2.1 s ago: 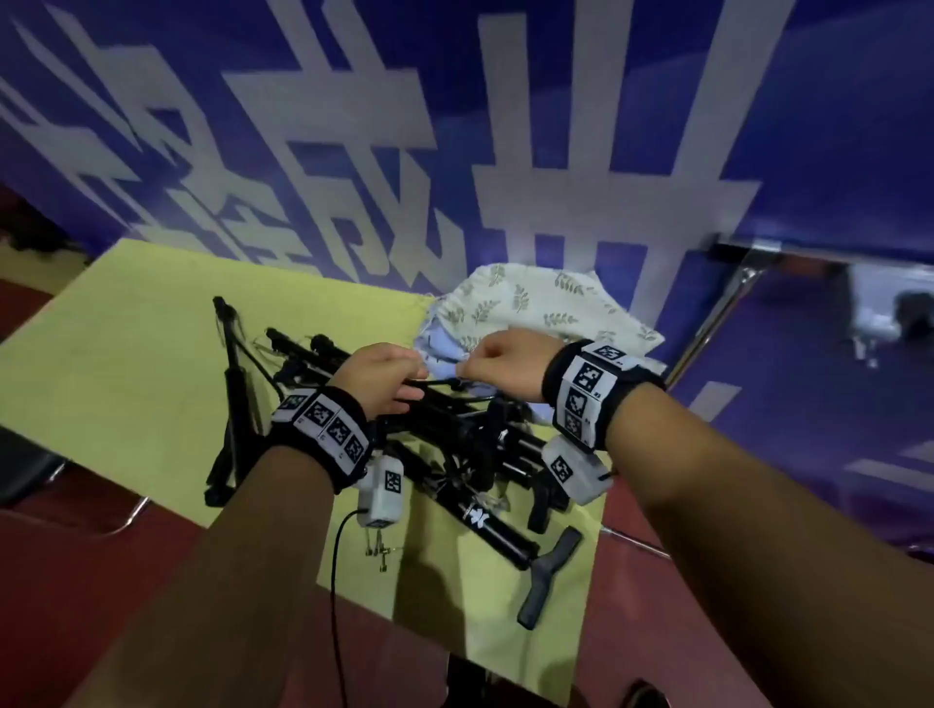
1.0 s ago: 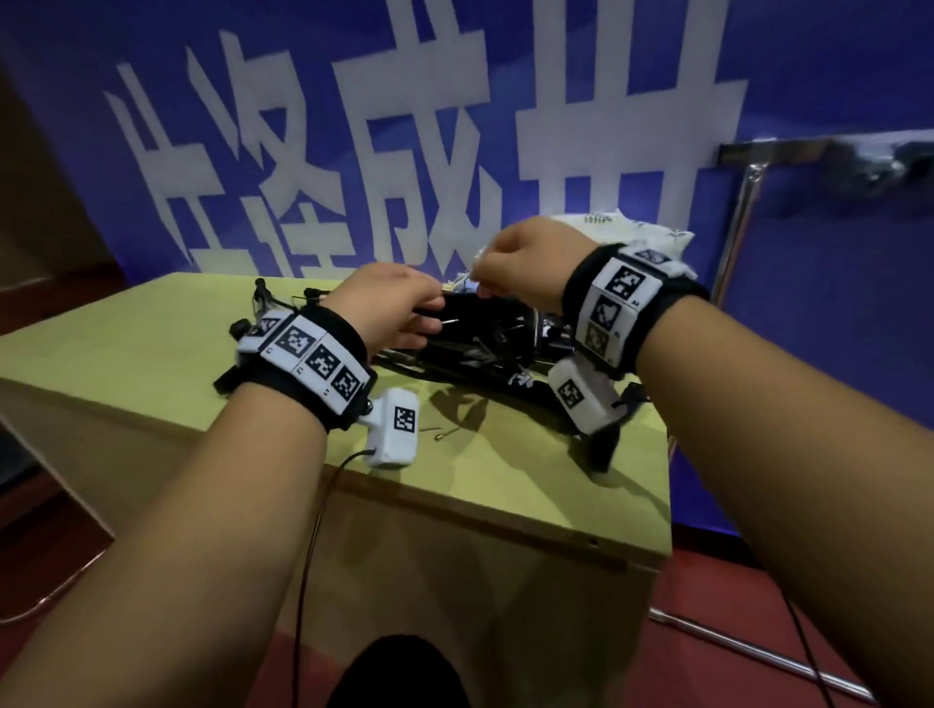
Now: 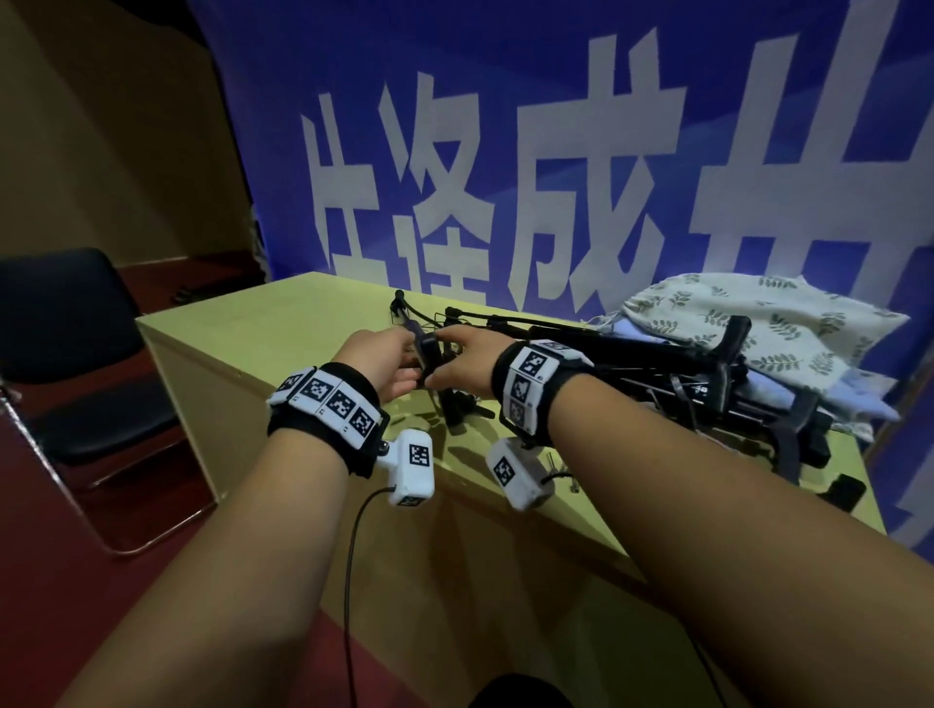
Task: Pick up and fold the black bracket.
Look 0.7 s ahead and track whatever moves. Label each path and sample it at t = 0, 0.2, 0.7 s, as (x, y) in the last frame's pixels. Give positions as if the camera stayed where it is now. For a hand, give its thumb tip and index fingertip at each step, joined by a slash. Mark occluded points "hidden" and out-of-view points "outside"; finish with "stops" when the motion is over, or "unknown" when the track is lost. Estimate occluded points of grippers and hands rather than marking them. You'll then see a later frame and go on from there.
black T-handled pump (bracket): (428, 352) (433, 357) (435, 330)
left hand: (411, 338)/(418, 348) (415, 339)/(427, 356) (433, 327)/(446, 340)
right hand: (424, 377)/(431, 329) (416, 362)/(424, 343) (442, 330)/(447, 315)

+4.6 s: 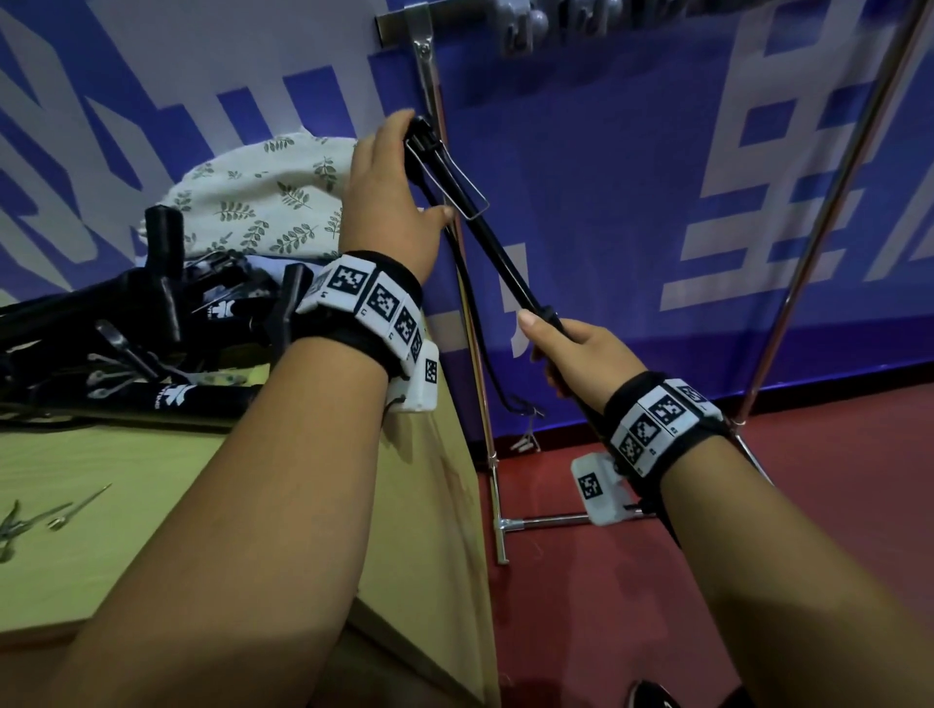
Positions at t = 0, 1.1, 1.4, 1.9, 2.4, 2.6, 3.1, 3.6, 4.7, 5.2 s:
black T-handled pump (bracket): (549, 321) (581, 367) (590, 399) (573, 400) (559, 365) (562, 351) (559, 318) (516, 243) (568, 219) (590, 212)
left hand: (446, 213)/(412, 120) (553, 229)/(495, 253) (571, 261)/(516, 281) (534, 250)/(497, 269) (518, 197)/(533, 267) (501, 235)/(533, 278) (564, 359)/(557, 337) (533, 280)/(519, 278) (529, 342)/(526, 325) (538, 326)/(524, 322)
right hand: (526, 310)/(533, 358) (526, 311)/(541, 347) (525, 320)/(538, 340) (516, 337)/(542, 319) (530, 302)/(546, 290) (538, 282)/(553, 269) (563, 262)/(575, 253) (512, 336)/(507, 327) (553, 293)/(539, 291) (560, 288)/(548, 295)

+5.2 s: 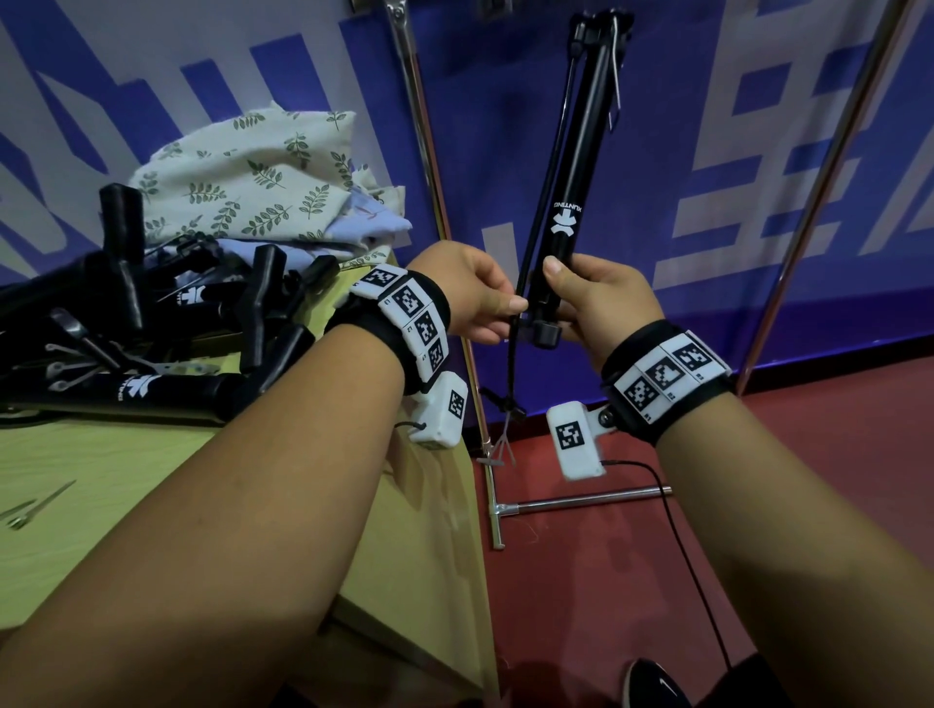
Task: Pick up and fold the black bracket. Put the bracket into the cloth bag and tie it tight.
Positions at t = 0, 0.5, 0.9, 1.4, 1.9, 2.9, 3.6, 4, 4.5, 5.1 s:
black T-handled pump (bracket): (575, 182) (590, 206) (585, 291) (492, 377) (540, 371) (559, 403) (477, 487) (353, 528) (173, 484) (127, 523)
left hand: (524, 305)/(510, 301) (508, 287)/(514, 295) (516, 348)/(510, 302) (515, 295)/(529, 303) (511, 271)/(522, 285) (507, 238)/(517, 260) (358, 178)/(379, 197) (82, 259)/(128, 264) outside outside
right hand: (546, 265)/(534, 273) (546, 266)/(541, 280) (558, 283)/(551, 308) (536, 330)/(515, 300) (517, 277)/(514, 246) (534, 262)/(531, 266) (406, 182)/(430, 233) (89, 201)/(168, 260) outside outside

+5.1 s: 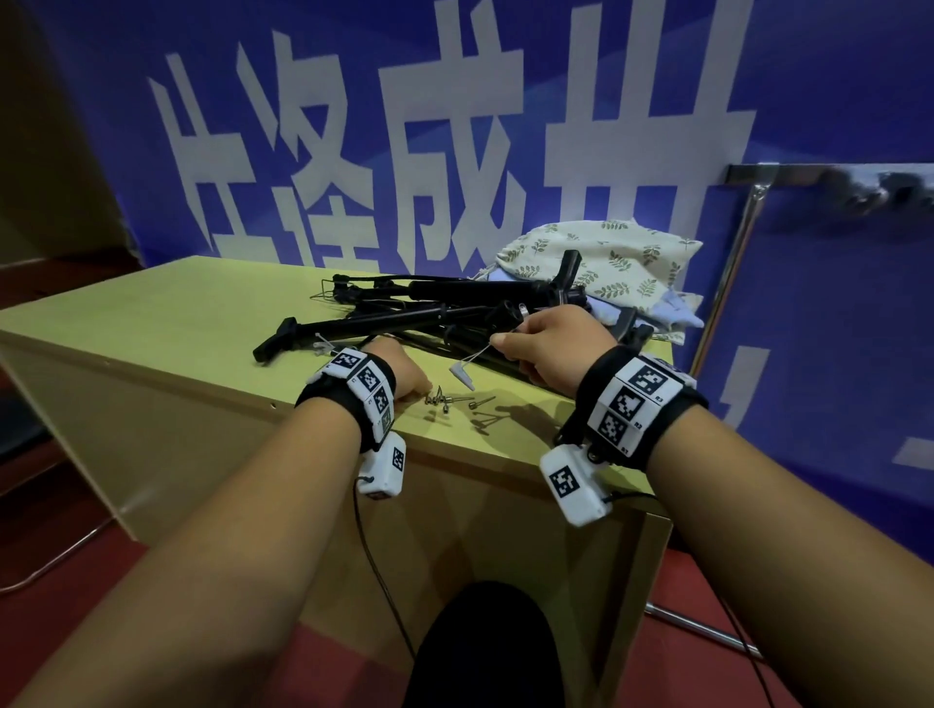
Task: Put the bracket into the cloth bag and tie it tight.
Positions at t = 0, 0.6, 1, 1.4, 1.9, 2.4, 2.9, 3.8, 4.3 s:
black T-handled pump (bracket): (572, 429) (572, 432) (572, 433) (578, 428) (732, 529) (722, 512) (830, 556) (841, 533) (830, 521)
metal inflation needle: hidden hidden hidden (422, 389) (548, 289) (669, 285) (768, 314) (803, 368) (797, 374)
left hand: (433, 393)/(415, 400) (418, 388)/(412, 394) (412, 400)/(419, 400) (410, 381)/(414, 387) (539, 299)/(549, 287) (667, 280)/(674, 270) (772, 303)/(780, 300) (807, 357)/(803, 353) (798, 356)/(787, 361)
right hand: (492, 334)/(516, 361) (495, 332)/(515, 359) (494, 332)/(516, 360) (498, 330)/(523, 357) (592, 299)/(616, 326) (724, 314)/(732, 345) (828, 344)/(823, 373) (856, 391)/(854, 409) (847, 398)/(837, 424)

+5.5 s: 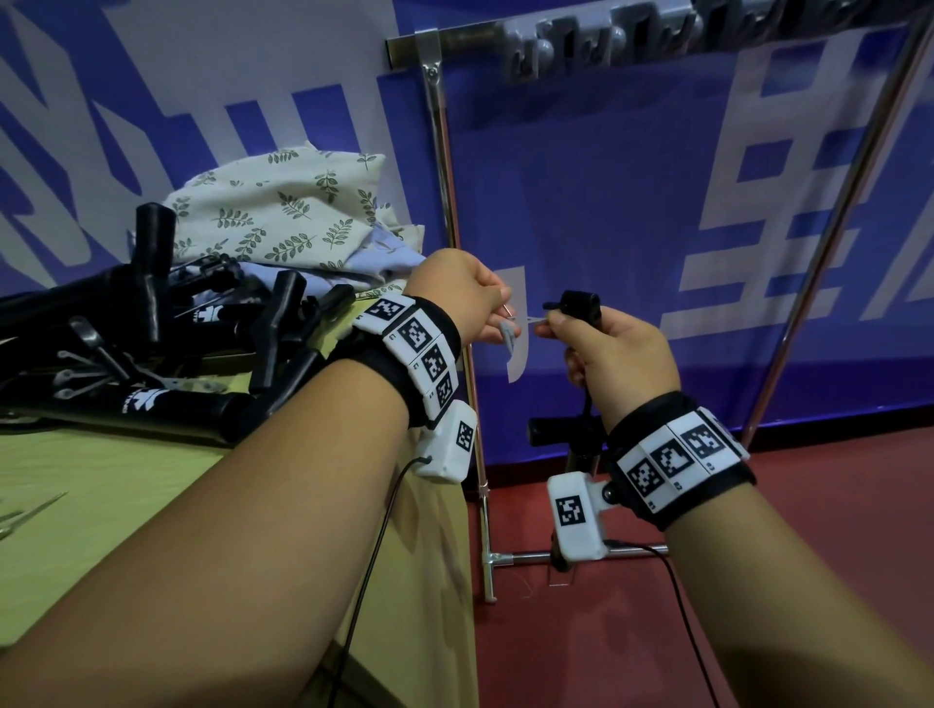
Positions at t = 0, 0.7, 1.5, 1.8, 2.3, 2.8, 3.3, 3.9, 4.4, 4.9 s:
black T-handled pump (bracket): (575, 467) (567, 466) (575, 452) (567, 446) (539, 432) (530, 360) (568, 389) (519, 377) (494, 372) (489, 374)
white leaf-print cloth bag: (274, 207) (274, 207) (274, 207) (274, 207) (274, 207) (274, 207) (274, 207) (274, 207) (274, 207) (292, 186)
left hand: (501, 292)/(506, 302) (519, 285)/(520, 306) (501, 317)/(517, 321) (573, 407)/(578, 381) (560, 366)/(564, 354) (517, 266)/(512, 269) (535, 262)/(527, 289) (409, 151)/(406, 193) (371, 230)/(350, 238) (322, 223)/(322, 238)
right hand: (556, 310)/(541, 321) (563, 308)/(549, 310) (567, 287)/(562, 286) (578, 281)/(569, 268) (582, 299)/(568, 284) (519, 351)/(555, 324) (522, 335)/(537, 310) (469, 294)/(498, 263) (447, 278)/(476, 248) (445, 281)/(473, 249)

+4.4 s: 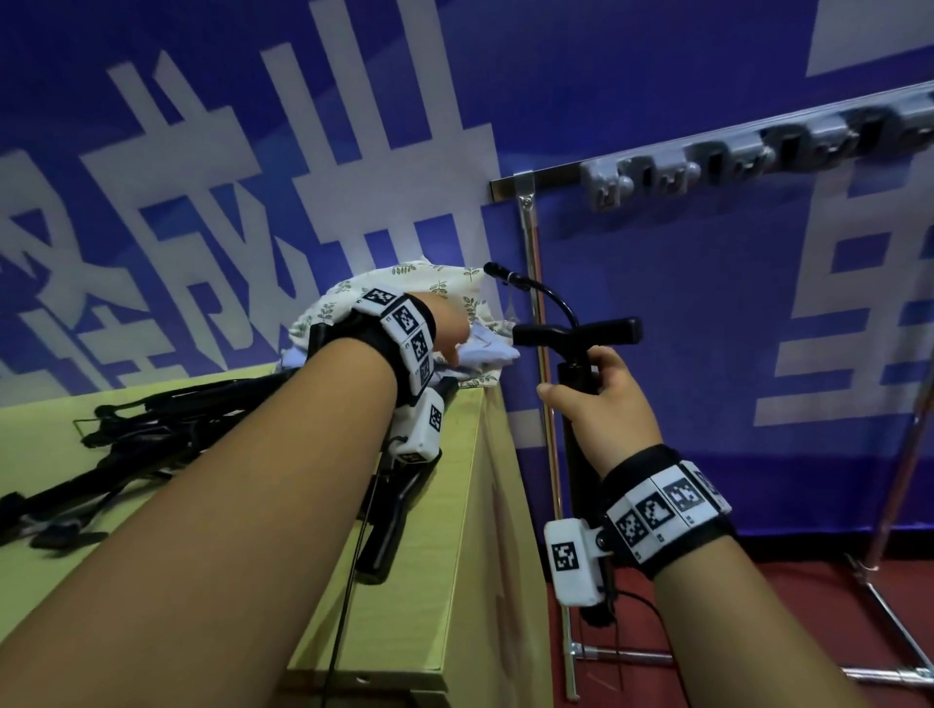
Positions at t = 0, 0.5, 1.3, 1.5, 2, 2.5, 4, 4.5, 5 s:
black T-handled pump (bracket): (584, 467) (579, 468) (603, 444) (629, 453) (619, 481) (629, 488) (667, 494) (666, 503) (641, 516)
white leaf-print cloth bag: (409, 289) (409, 294) (607, 244) (635, 253) (586, 324) (594, 430) (620, 486) (599, 483) (594, 466)
left hand: (477, 337)/(458, 342) (437, 331)/(436, 342) (573, 201)/(576, 141) (599, 234)/(594, 183) (584, 300)/(565, 267) (625, 376)/(602, 383) (620, 458)/(656, 440) (600, 397)/(581, 416) (583, 367)/(581, 407)
right hand: (542, 382)/(567, 356) (540, 384)/(564, 355) (587, 344)/(619, 349) (608, 358)/(629, 357) (587, 382)/(609, 373) (617, 390)/(641, 378) (680, 397)/(687, 400) (632, 407)/(651, 404) (579, 420)/(605, 416)

